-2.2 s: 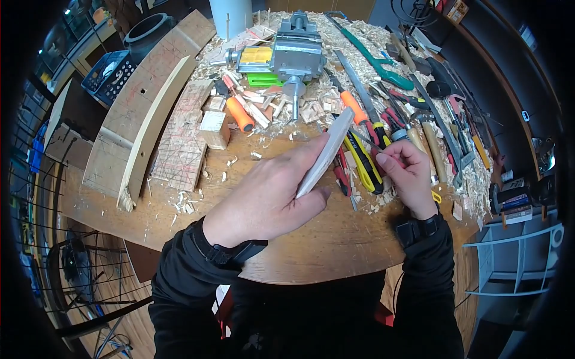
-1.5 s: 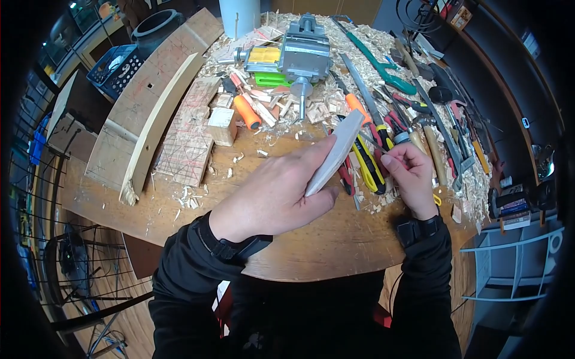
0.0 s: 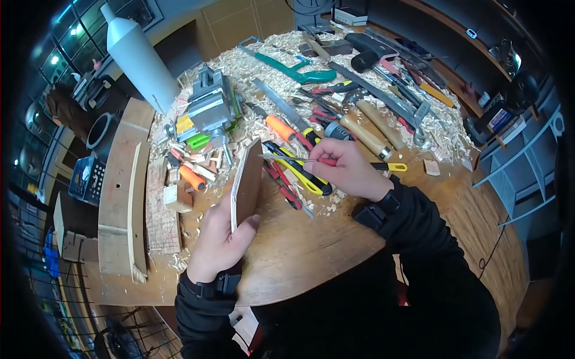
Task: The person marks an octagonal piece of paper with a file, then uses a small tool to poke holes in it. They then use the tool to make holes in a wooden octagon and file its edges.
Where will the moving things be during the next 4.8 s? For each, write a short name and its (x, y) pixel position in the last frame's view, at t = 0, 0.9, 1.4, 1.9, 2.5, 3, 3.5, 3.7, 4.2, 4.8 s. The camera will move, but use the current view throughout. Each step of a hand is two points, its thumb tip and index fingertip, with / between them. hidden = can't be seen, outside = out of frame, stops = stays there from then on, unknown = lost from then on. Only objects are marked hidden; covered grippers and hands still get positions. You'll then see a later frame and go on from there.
octagonal plywood board with white paper face: (247, 185) (242, 179) (229, 170) (222, 168) (224, 168) stops
red-handled pointed needle file: (301, 160) (306, 156) (289, 149) (280, 143) (286, 142) (291, 140) (287, 143) (296, 144) stops
left hand: (252, 223)/(251, 188) (243, 220)/(237, 175) (235, 201)/(237, 186) (229, 200)/(227, 185) (232, 200)/(226, 179) (234, 199)/(232, 182) (233, 201)/(229, 183) stops
right hand: (308, 169)/(309, 166) (307, 163)/(306, 155) (301, 159)/(301, 147) (292, 148)/(295, 144) (295, 146)/(302, 148) (300, 136)/(308, 141) (297, 149)/(309, 148) (302, 142)/(312, 150) (300, 150)/(309, 142) (299, 151)/(308, 153)

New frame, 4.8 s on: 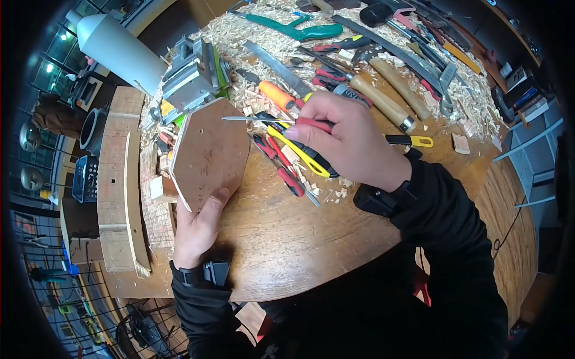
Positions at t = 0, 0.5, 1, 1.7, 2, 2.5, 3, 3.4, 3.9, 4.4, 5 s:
red-handled pointed needle file: (287, 121) (283, 126) (284, 121) (284, 124) (286, 126) (286, 126) (285, 132) (287, 134) (287, 132) (289, 136) (293, 137)
left hand: (221, 191)/(212, 168) (223, 191)/(213, 168) (222, 190)/(216, 171) (221, 190)/(219, 172) (222, 191)/(220, 173) (223, 191)/(219, 171) (222, 191)/(219, 172) (224, 189)/(217, 170) (229, 192)/(230, 180) (235, 195)/(232, 187) (237, 197)/(234, 188)
right hand: (293, 128)/(306, 128) (292, 133)/(317, 138) (299, 131)/(314, 126) (296, 130)/(311, 131) (295, 127)/(306, 136) (298, 136)/(306, 137) (295, 137)/(318, 151) (297, 139)/(319, 155) (295, 143)/(313, 153) (295, 155)/(315, 156) (299, 160)/(318, 158)

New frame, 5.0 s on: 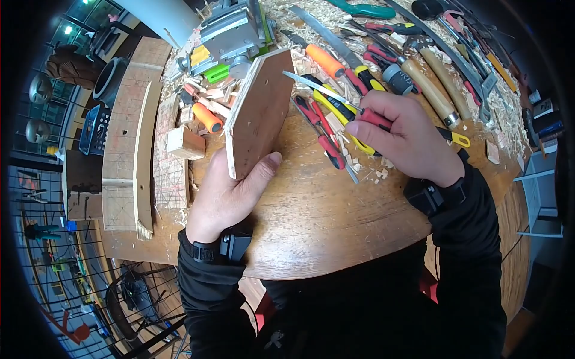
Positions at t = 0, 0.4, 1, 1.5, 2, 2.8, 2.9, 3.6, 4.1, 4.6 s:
octagonal plywood board with white paper face: (260, 113) (262, 113) (304, 135) (298, 128) (257, 101) (253, 102) (250, 103) (248, 105) (250, 106) (257, 107)
red-handled pointed needle file: (349, 103) (350, 105) (351, 140) (352, 140) (348, 146) (354, 150) (355, 152) (339, 134) (337, 139) (335, 150)
left hand: (276, 157)/(271, 149) (277, 160)/(271, 151) (274, 172)/(282, 128) (282, 167)/(280, 128) (264, 139)/(265, 129) (266, 141)/(260, 126) (266, 143)/(259, 128) (259, 154)/(261, 135) (270, 156)/(265, 135) (268, 157)/(270, 144)
right hand: (352, 129)/(371, 131) (353, 132)/(369, 132) (353, 139)/(363, 136) (353, 134)/(362, 134) (354, 140)/(366, 143) (366, 155)/(373, 150) (367, 158)/(374, 152) (354, 146)/(360, 141) (348, 142)/(348, 140) (344, 156)/(350, 145)

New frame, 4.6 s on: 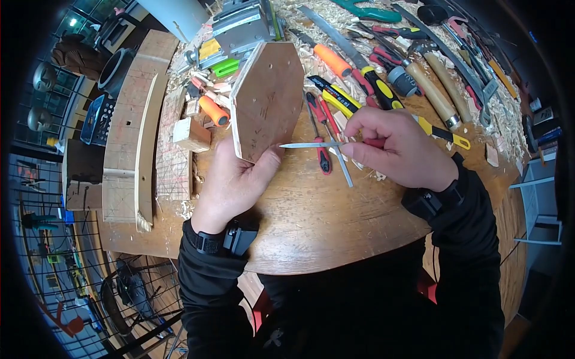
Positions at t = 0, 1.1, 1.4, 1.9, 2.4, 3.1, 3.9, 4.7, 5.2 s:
octagonal plywood board with white paper face: (267, 101) (293, 110) (294, 111) (310, 121) (320, 128) (327, 145) (327, 145) (284, 106) (279, 99)
red-handled pointed needle file: (341, 144) (340, 145) (338, 162) (337, 162) (336, 164) hidden hidden (323, 166) (326, 162)
left hand: (276, 150)/(278, 137) (278, 159)/(283, 133) (279, 158)/(285, 131) (291, 165)/(289, 136) (289, 172)/(294, 132) (283, 181)/(293, 137) (285, 183)/(292, 137) (277, 145)/(277, 143) (275, 140)/(270, 135)
right hand: (350, 151)/(356, 141) (355, 148)/(354, 139) (355, 150)/(358, 141) (353, 152)/(355, 144) (351, 154)/(352, 144) (353, 154)/(342, 142) (352, 155)/(343, 141) (349, 150)/(350, 140) (367, 142)/(371, 132)

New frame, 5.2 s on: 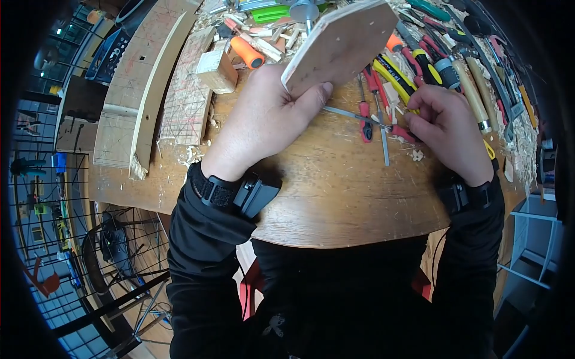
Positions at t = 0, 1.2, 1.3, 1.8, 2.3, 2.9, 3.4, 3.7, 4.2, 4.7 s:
octagonal plywood board with white paper face: (340, 47) (341, 48) (346, 52) (370, 85) (376, 97) (374, 104) stops
red-handled pointed needle file: (379, 124) (389, 144) stops
left hand: (327, 87)/(317, 83) (331, 93)/(322, 81) (333, 97)/(325, 83) (341, 120)/(337, 95) (326, 126)/(340, 90) (320, 129)/(334, 92) (315, 127)/(333, 92) (312, 128)/(333, 92) (311, 128)/(332, 93) (316, 132)/(331, 93)
right hand: (413, 118)/(419, 109) (413, 140)/(420, 138) (414, 140)/(416, 134) (409, 134)/(412, 124) (402, 130)/(406, 120) (405, 127)/(404, 116) (406, 129)/(400, 112) (406, 129)/(400, 110) (406, 127)/(400, 113) (413, 123)/(408, 112)

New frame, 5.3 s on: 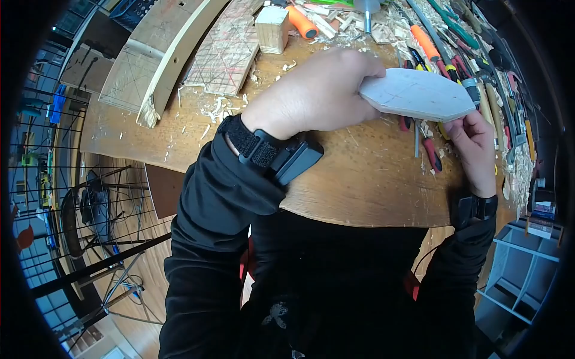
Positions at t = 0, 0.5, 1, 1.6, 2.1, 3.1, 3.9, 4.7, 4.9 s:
octagonal plywood board with white paper face: (418, 94) (414, 67) (401, 43) (371, 3) (384, 25) (385, 29) (388, 27) (394, 31) (388, 34)
red-handled pointed needle file: (423, 136) (423, 136) (426, 128) (479, 59) (471, 61) (464, 56) (466, 66) (454, 74) (454, 71)
left hand: (367, 103)/(381, 75) (384, 92)/(385, 77) (385, 76)/(374, 65) (376, 40)/(374, 38) (381, 64)/(375, 55) (382, 66)/(366, 67) (370, 59)/(365, 49) (375, 67)/(370, 57) (375, 67)/(370, 57)
right hand: (448, 124)/(446, 116) (442, 116)/(446, 109) (432, 156)/(442, 147) (496, 89)/(497, 74) (480, 84)/(483, 73) (472, 78)/(474, 71) (471, 74)/(476, 78) (461, 81)/(462, 85) (460, 82)/(462, 88)

